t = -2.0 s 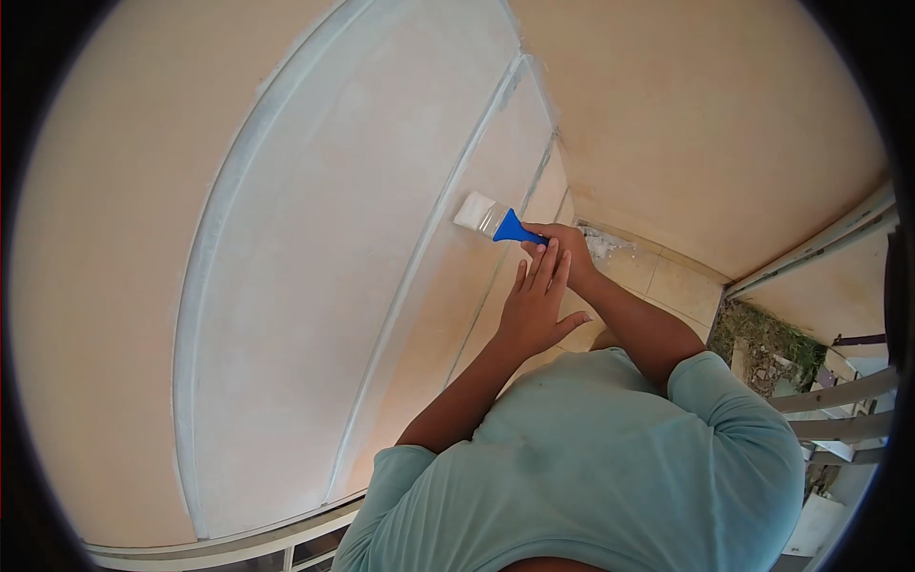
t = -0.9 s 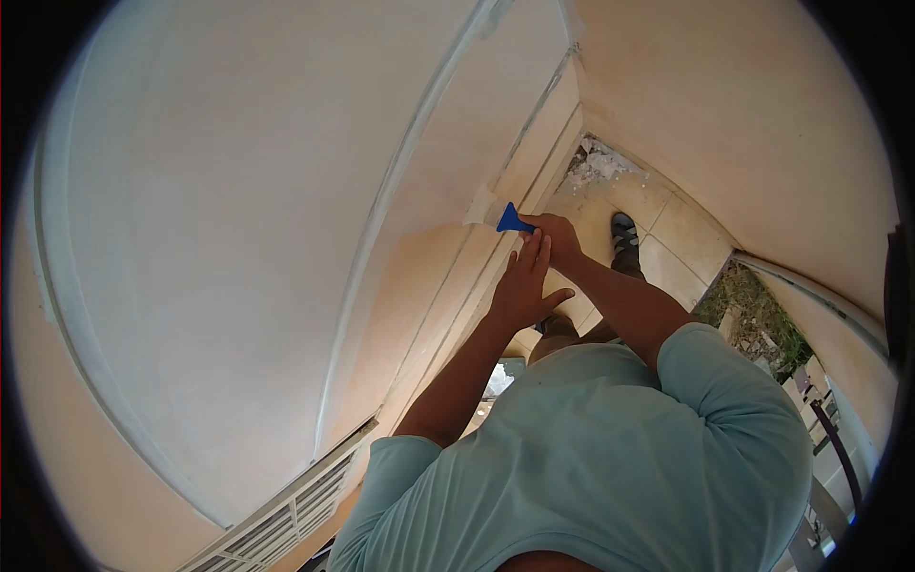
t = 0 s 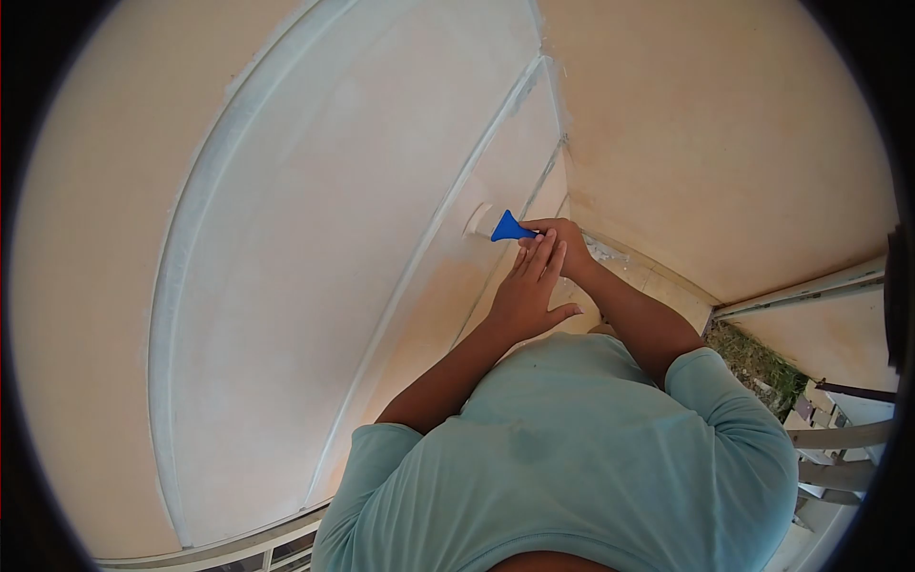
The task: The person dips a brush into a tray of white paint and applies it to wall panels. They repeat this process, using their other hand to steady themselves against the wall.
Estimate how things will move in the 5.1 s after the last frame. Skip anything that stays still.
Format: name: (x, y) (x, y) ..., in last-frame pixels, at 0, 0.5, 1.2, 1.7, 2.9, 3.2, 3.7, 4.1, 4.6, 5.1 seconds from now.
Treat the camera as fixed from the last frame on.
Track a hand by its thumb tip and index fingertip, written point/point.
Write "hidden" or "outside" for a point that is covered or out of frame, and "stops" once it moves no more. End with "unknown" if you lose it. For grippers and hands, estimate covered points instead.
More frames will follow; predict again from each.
blue-handled paintbrush: (502, 226) (499, 220) (499, 225) (514, 239) (495, 211) (493, 209) (495, 204) (495, 210) (515, 229) (515, 230)
left hand: (580, 310)/(560, 241) (574, 314)/(561, 247) (578, 291)/(551, 239) (576, 295)/(551, 247) (578, 303)/(556, 236) (579, 307)/(557, 239) unknown
right hand: (527, 245)/(524, 227) (524, 240)/(521, 222) (522, 240)/(515, 222) (534, 251)/(529, 243) (522, 233)/(517, 211) (524, 230)/(517, 211) (517, 227)/(515, 206) (516, 225)/(511, 210) (532, 242)/(529, 239) (530, 241)/(529, 233)

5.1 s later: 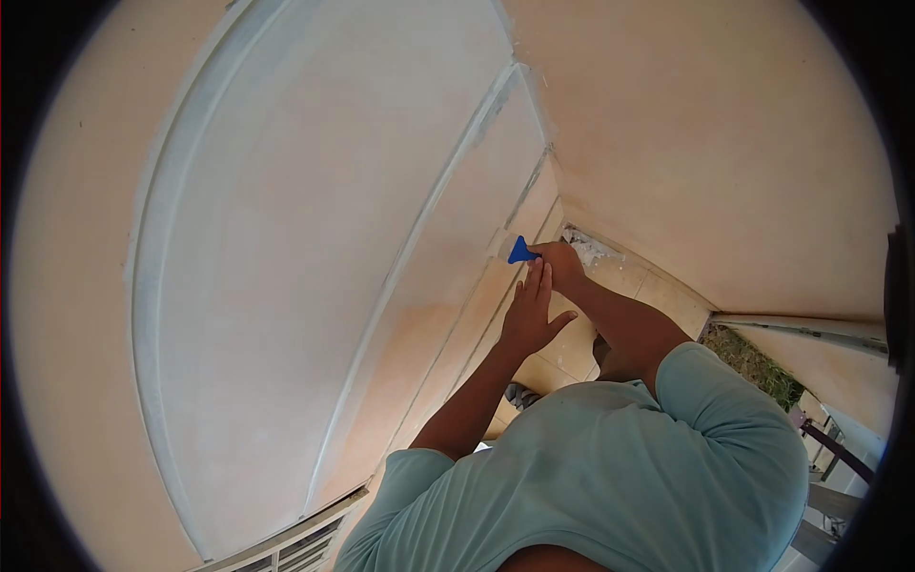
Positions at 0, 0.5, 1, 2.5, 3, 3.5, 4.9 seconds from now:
blue-handled paintbrush: (516, 250) (491, 239) (487, 247) (520, 232) (509, 234) (494, 216) (528, 220)
left hand: (573, 316)/(545, 265) (571, 339)/(544, 272) (588, 354)/(568, 282) (577, 316)/(559, 260) (594, 310)/(559, 252) (580, 365)/(552, 296) (568, 331)/(570, 280)
right hand: (532, 264)/(531, 253) (519, 258)/(515, 239) (520, 264)/(514, 241) (537, 246)/(538, 232) (531, 245)/(529, 232) (515, 248)/(520, 218) (546, 245)/(546, 226)

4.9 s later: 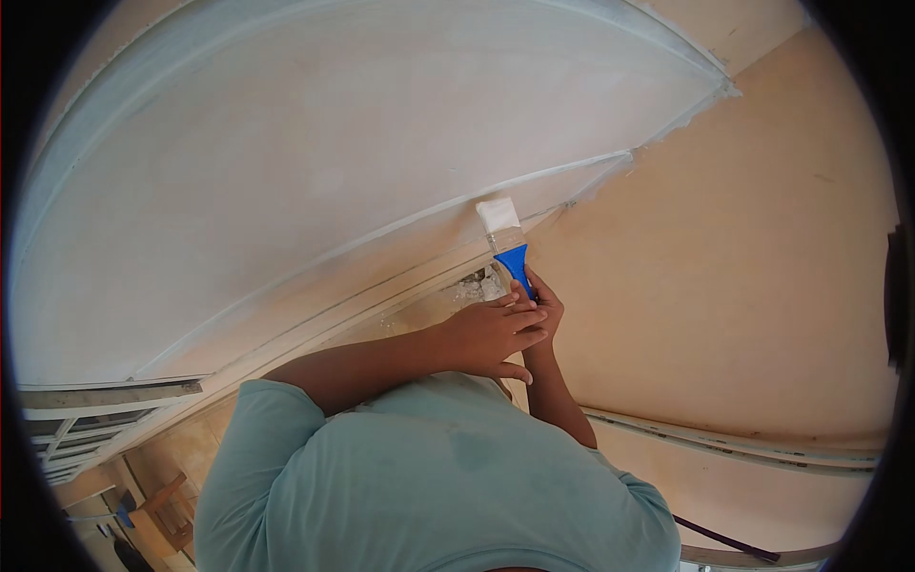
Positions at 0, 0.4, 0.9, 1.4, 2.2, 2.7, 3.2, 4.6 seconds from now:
blue-handled paintbrush: (510, 252) (493, 264) (490, 262) (505, 245) (490, 252) (474, 271) (499, 250) (488, 271)
left hand: (526, 380)/(540, 333) (514, 358)/(521, 319) (512, 340)/(515, 299) (528, 362)/(541, 309) (521, 345)/(522, 308) (512, 332)/(508, 299) (529, 350)/(542, 299) (519, 333)/(522, 300)
right hand: (516, 284)/(523, 266) (498, 286)/(507, 276) (493, 280)/(502, 271) (512, 268)/(518, 257) (496, 276)/(502, 263) (483, 286)/(487, 278) (510, 272)/(513, 259) (495, 287)/(500, 277)

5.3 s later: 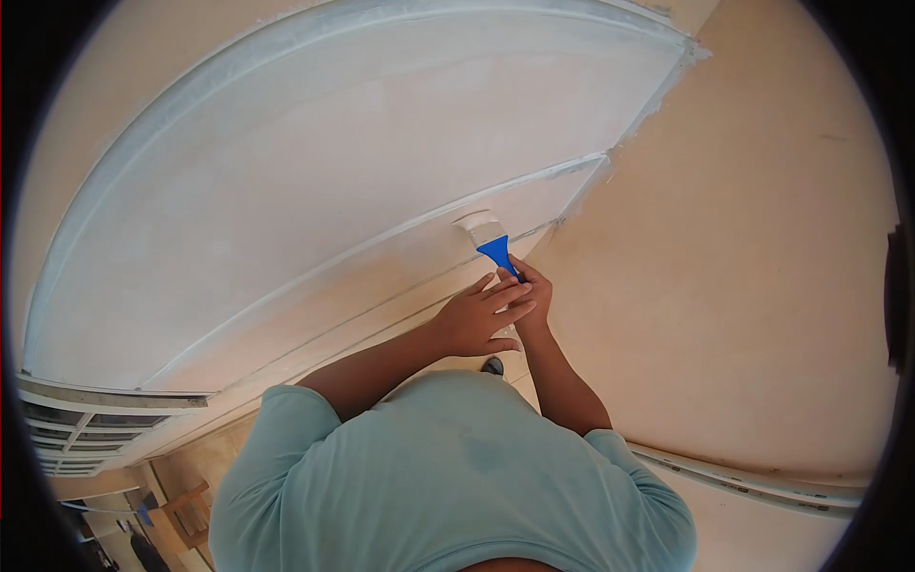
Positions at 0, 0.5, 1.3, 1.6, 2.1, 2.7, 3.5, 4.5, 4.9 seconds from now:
blue-handled paintbrush: (493, 245) (504, 242) (497, 275) (507, 253) (536, 227) (519, 232) (506, 261) (548, 229) (535, 225)
left hand: (514, 349)/(531, 303) (517, 355)/(530, 312) (521, 332)/(526, 299) (528, 323)/(537, 286) (540, 339)/(565, 295) (536, 326)/(551, 286) (524, 323)/(529, 288) (525, 355)/(560, 308) (536, 331)/(559, 287)
right hand: (501, 274)/(509, 259) (508, 270)/(519, 257) (502, 290)/(508, 281) (512, 270)/(517, 263) (540, 256)/(549, 244) (525, 256)/(531, 243) (512, 277)/(516, 268) (546, 262)/(559, 251) (535, 252)/(546, 242)

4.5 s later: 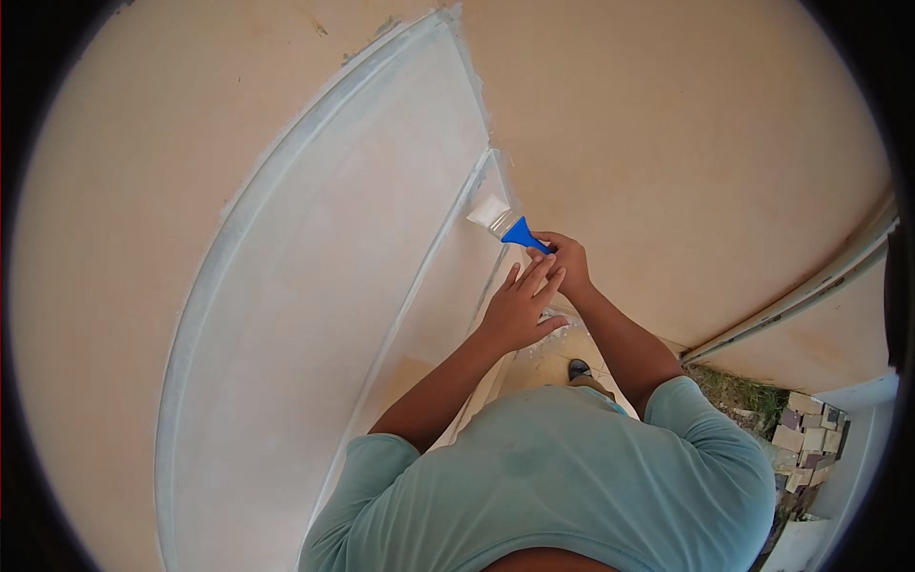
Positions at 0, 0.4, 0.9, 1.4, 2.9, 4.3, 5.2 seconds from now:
blue-handled paintbrush: (513, 229) (509, 235) (506, 240) (522, 265) (520, 241) (518, 230) (520, 215)
left hand: (565, 322)/(560, 270) (564, 302)/(555, 259) (579, 275)/(557, 244) (578, 283)/(553, 260) (597, 276)/(573, 241) (589, 257)/(555, 223) (598, 262)/(571, 226)
right hand: (530, 250)/(534, 237) (523, 252)/(526, 240) (526, 251)/(519, 237) (536, 270)/(534, 263) (539, 250)/(532, 239) (531, 235)/(532, 230) (538, 224)/(535, 216)

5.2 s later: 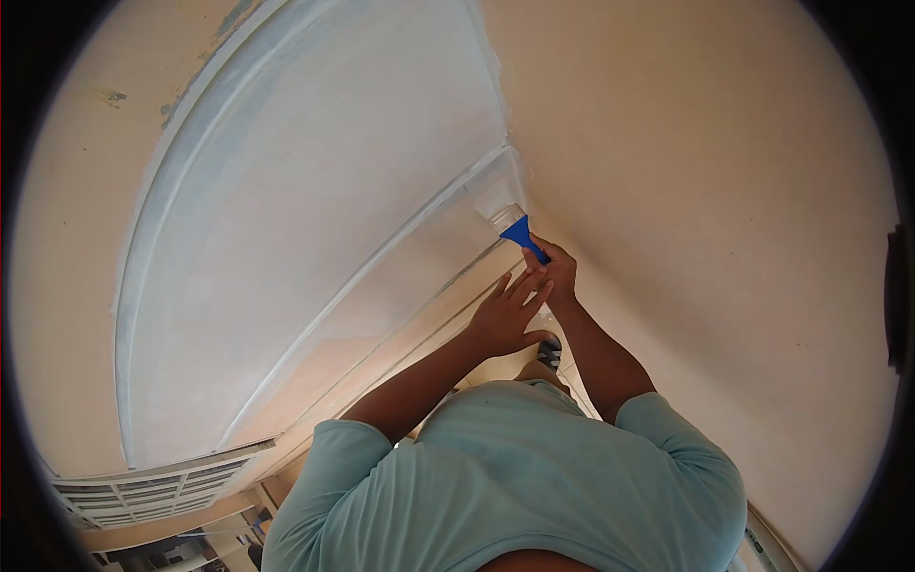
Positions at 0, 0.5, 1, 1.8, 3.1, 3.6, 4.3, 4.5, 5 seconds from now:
blue-handled paintbrush: (515, 227) (512, 261) (499, 239) (491, 245) (402, 284) (425, 309) (430, 308) (425, 304) (411, 304)
left hand: (551, 339)/(550, 282) (542, 338)/(533, 289) (546, 359)/(545, 298) (505, 369)/(508, 351) (462, 388)/(451, 373) (457, 387)/(451, 370) (447, 394)/(454, 363) (444, 382)/(448, 350) (467, 398)/(472, 368)
right hand: (526, 249)/(532, 236) (520, 273)/(526, 264) (513, 260)/(521, 246) (507, 279)/(513, 253) (414, 290)/(420, 305) (434, 314)/(440, 330) (437, 313)/(442, 326) (433, 309)/(438, 318) (419, 313)/(422, 326)

